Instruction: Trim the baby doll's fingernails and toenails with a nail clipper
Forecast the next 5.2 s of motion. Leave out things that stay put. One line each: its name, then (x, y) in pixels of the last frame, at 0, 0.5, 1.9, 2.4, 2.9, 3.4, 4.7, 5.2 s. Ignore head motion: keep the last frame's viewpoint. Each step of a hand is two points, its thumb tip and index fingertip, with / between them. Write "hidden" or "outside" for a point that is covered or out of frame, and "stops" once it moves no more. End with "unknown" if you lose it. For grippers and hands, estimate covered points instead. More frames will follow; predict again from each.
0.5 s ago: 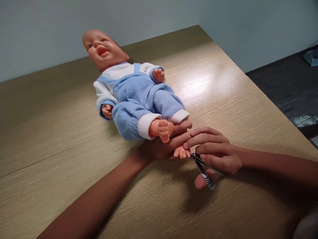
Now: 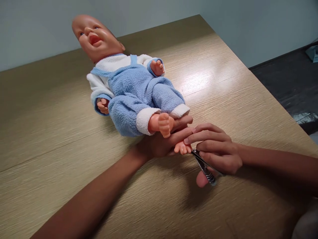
baby doll in blue overalls: hidden hidden hidden (129, 100) hidden (128, 102) (113, 100) (102, 101)
metal nail clipper: hidden hidden (196, 166) (192, 168) (189, 168) (198, 153) (175, 164) (226, 129)
left hand: (190, 148)/(193, 131) (190, 149)/(194, 132) (190, 142)/(192, 133) (190, 142)/(193, 132) (189, 142)/(191, 135) (191, 144)/(192, 135) (193, 136)/(199, 130) (205, 173)/(201, 157)

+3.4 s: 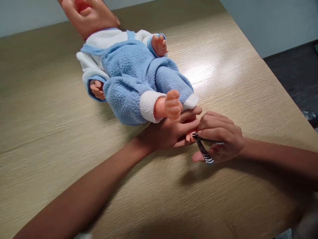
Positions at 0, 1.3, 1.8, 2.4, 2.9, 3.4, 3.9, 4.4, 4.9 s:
baby doll in blue overalls: (128, 64) (127, 64) (140, 81) (153, 87) (159, 78) (162, 70) (158, 60) stops
metal nail clipper: (205, 147) (178, 157) (243, 119) (225, 105) (224, 141) (224, 150) (206, 148) (202, 159) (200, 163)
left hand: (196, 137)/(197, 128) (198, 128)/(204, 122) (210, 167)/(205, 151) (236, 202)/(213, 162) (203, 174)/(183, 148) (193, 144)/(183, 137) (191, 140)/(179, 130) (190, 135)/(179, 131) (191, 139)/(180, 131)
right hand: (191, 167)/(199, 146) (178, 148)/(185, 148) (249, 135)/(226, 115) (217, 109)/(215, 99) (207, 144)/(215, 134) (203, 146)/(212, 149) (190, 147)/(198, 149) (185, 163)/(190, 154) (185, 162)/(187, 157)

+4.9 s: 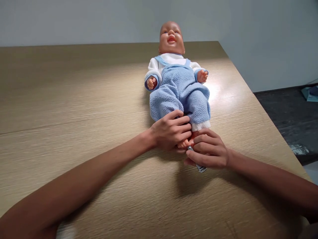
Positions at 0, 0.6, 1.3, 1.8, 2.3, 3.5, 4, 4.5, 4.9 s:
baby doll in blue overalls: (178, 83) (179, 81) (178, 82) (177, 82) (180, 95) (184, 123) (188, 158) (189, 147) (187, 143)
metal nail clipper: (198, 163) (213, 158) (218, 157) (216, 156) (220, 190) (181, 189) (228, 176) (222, 167) (214, 191)
left hand: (193, 143)/(184, 137) (196, 140)/(185, 140) (197, 143)/(187, 143) (197, 143)/(185, 143) (202, 166)/(188, 167) (196, 200)/(187, 195) (188, 214)/(198, 180) (193, 198)/(194, 177) (189, 200)/(190, 192)
right hand: (185, 161)/(188, 156) (199, 163)/(199, 154) (205, 162)/(201, 152) (201, 157)/(197, 150) (209, 205)/(203, 185) (176, 219)/(186, 190) (215, 186)/(202, 176) (207, 172)/(198, 168) (205, 205)/(195, 195)

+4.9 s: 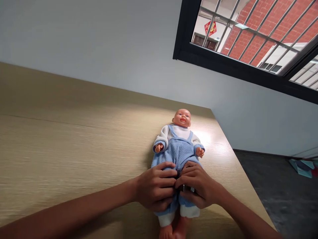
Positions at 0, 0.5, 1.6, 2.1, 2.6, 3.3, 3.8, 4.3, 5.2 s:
baby doll in blue overalls: (179, 156) (179, 155) hidden (189, 168) (185, 158) (187, 167) (186, 170) stops
metal nail clipper: (188, 189) (187, 191) hidden hidden hidden (191, 189) (200, 201) (197, 202) (198, 210)

